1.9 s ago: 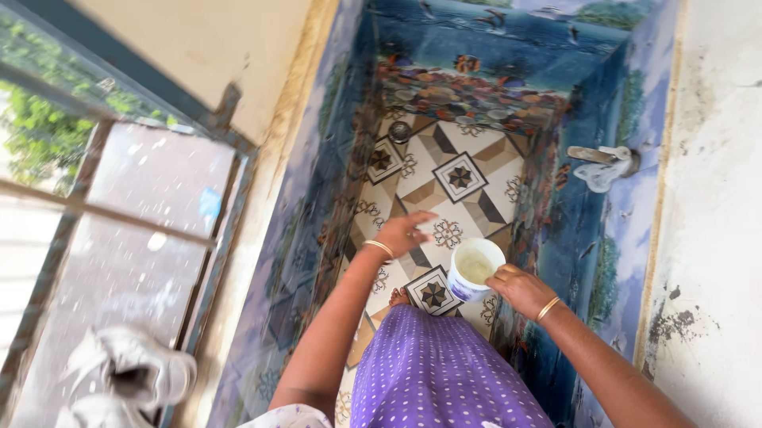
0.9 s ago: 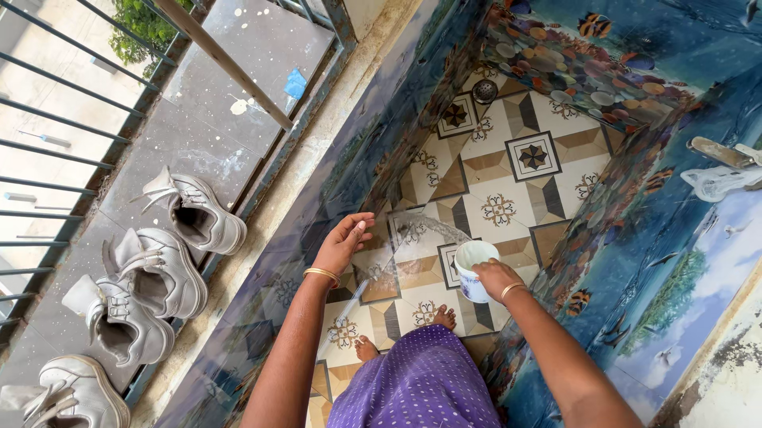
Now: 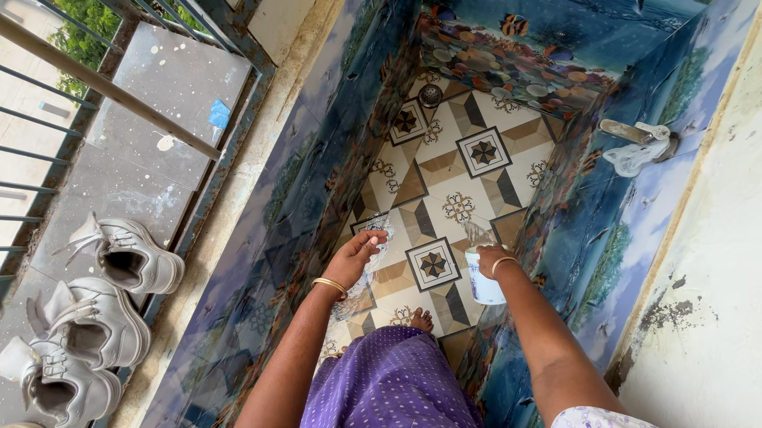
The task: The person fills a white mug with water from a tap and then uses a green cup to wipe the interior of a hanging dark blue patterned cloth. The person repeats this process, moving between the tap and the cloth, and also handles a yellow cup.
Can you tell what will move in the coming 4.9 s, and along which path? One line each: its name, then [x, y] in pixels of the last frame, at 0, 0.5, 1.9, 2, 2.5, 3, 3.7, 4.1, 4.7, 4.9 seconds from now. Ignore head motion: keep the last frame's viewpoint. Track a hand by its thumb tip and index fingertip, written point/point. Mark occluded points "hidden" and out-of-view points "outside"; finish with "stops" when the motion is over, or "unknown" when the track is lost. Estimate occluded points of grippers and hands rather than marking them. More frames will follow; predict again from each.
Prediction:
white plastic mug with blue markings: [485, 276] [517, 238] [489, 144] [474, 157] [383, 201] [359, 211] outside outside outside outside
left hand: [376, 240]/[386, 237] [376, 182]/[389, 182] [392, 115]/[397, 115] [387, 112]/[392, 111] [351, 130]/[357, 126] [330, 142]/[336, 139] [364, 56]/[359, 38] [452, 23]/outside [479, 40]/outside [465, 47]/outside
right hand: [480, 261]/[480, 251] [516, 259]/[517, 253] [493, 159]/[493, 154] [477, 165]/[476, 159] [389, 204]/[387, 202] [360, 186]/[358, 187] outside outside [503, 5]/[496, 6] outside

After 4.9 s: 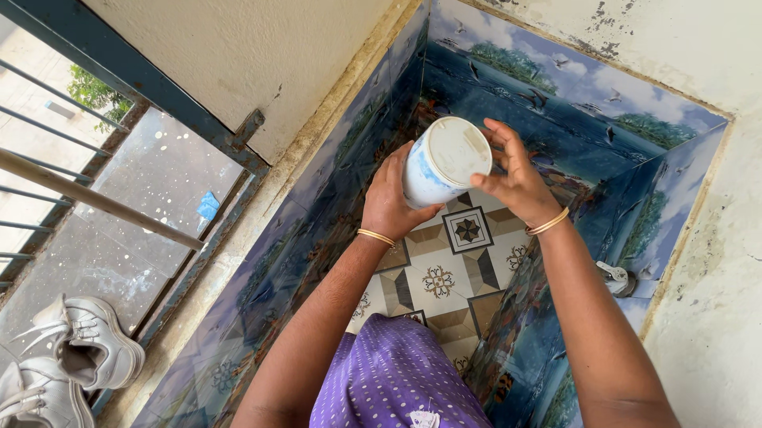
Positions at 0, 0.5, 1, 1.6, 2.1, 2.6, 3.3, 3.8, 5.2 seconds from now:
white plastic mug with blue markings: [445, 163] [458, 124] [467, 174] [364, 210] [256, 297] outside outside outside outside
left hand: [440, 209]/[409, 141] [417, 196]/[375, 120] [326, 247]/[313, 225] [330, 267]/[314, 252] [228, 320]/[239, 310] outside outside outside outside
right hand: [477, 175]/[489, 124] [467, 169]/[492, 67] [462, 186]/[497, 142] [368, 222]/[381, 169] [282, 301]/[264, 254] [159, 425]/[134, 401] outside outside outside

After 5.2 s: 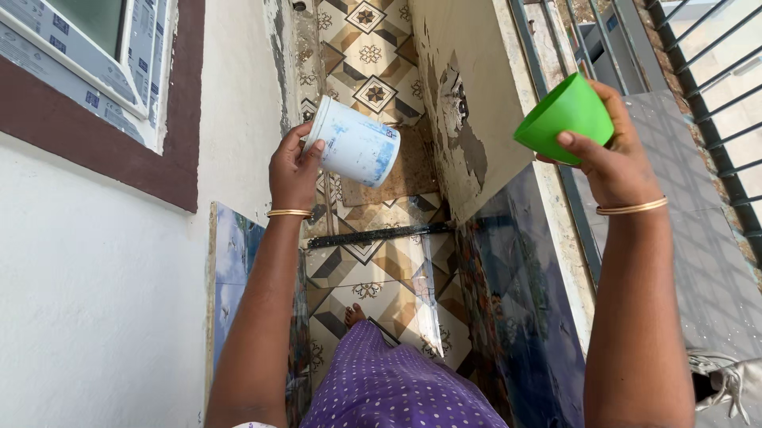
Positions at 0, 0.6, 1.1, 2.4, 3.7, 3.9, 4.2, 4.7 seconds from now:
white plastic mug with blue markings: [352, 143] [358, 99] [377, 40] outside outside outside outside outside
green plastic cup: [566, 119] [468, 105] [466, 58] outside outside outside outside outside
left hand: [323, 141]/[317, 122] [336, 83]/[335, 76] [342, 49]/[347, 54] outside outside outside outside outside
right hand: [566, 142]/[579, 92] [455, 105]/[474, 76] [462, 55]/[485, 44] outside outside outside outside outside

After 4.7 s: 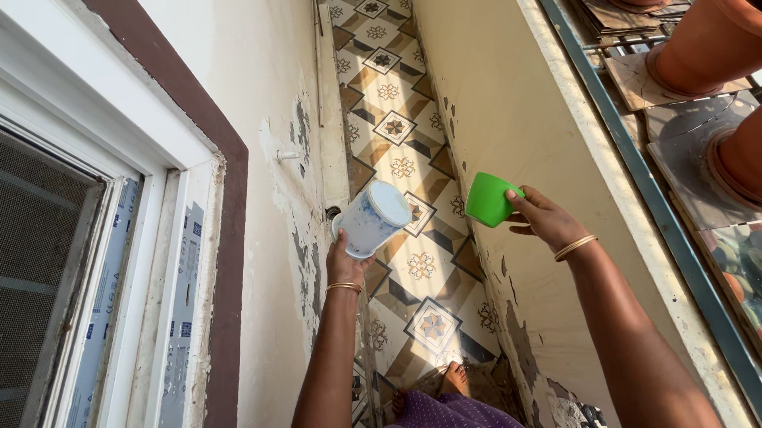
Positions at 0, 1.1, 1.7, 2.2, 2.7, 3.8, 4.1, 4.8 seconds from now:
white plastic mug with blue markings: [373, 219] [415, 80] [404, 14] outside outside outside outside outside
green plastic cup: [492, 199] [505, 93] outside outside outside outside outside outside
left hand: [339, 227]/[351, 224] [386, 72]/[383, 85] [369, 8]/[379, 15] outside outside outside outside outside
right hand: [511, 190]/[500, 199] [524, 71]/[515, 97] outside outside outside outside outside outside

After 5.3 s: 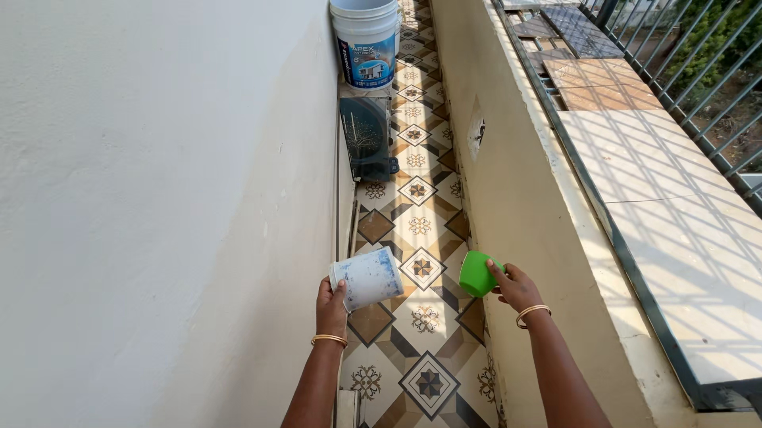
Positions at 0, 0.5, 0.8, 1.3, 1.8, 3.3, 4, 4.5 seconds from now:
white plastic mug with blue markings: [367, 278] [367, 196] [379, 150] [414, 104] [429, 80] outside outside outside
green plastic cup: [480, 273] [448, 149] [433, 141] [435, 99] [487, 14] outside outside outside
left hand: [342, 279]/[342, 271] [346, 197]/[350, 191] [379, 154]/[383, 151] [423, 110]/[423, 114] [427, 80]/[432, 76] outside outside outside
right hand: [490, 261]/[494, 280] [459, 135]/[454, 140] [430, 133]/[449, 130] [435, 89]/[442, 95] [499, 3]/[480, 12] outside outside outside

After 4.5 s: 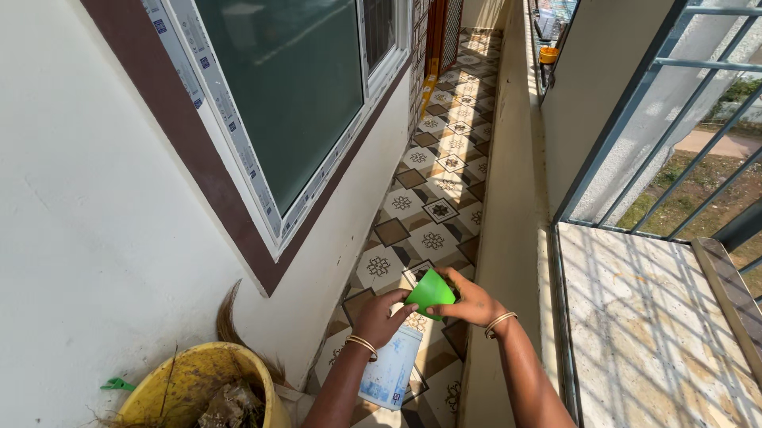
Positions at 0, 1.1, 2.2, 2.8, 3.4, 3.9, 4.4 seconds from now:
white plastic mug with blue markings: [388, 366] [403, 172] [502, 47] [492, 41] [505, 15] [496, 28] [480, 52]
green plastic cup: [430, 294] [422, 127] [536, 2] [536, 4] outside outside [526, 23]
left hand: [417, 306]/[413, 295] [414, 133]/[421, 131] [526, 10]/[533, 8] [524, 9]/[533, 10] outside outside [512, 28]/[522, 27]
right hand: [432, 311]/[433, 270] [471, 168]/[482, 160] outside outside outside outside [535, 57]/[541, 51]

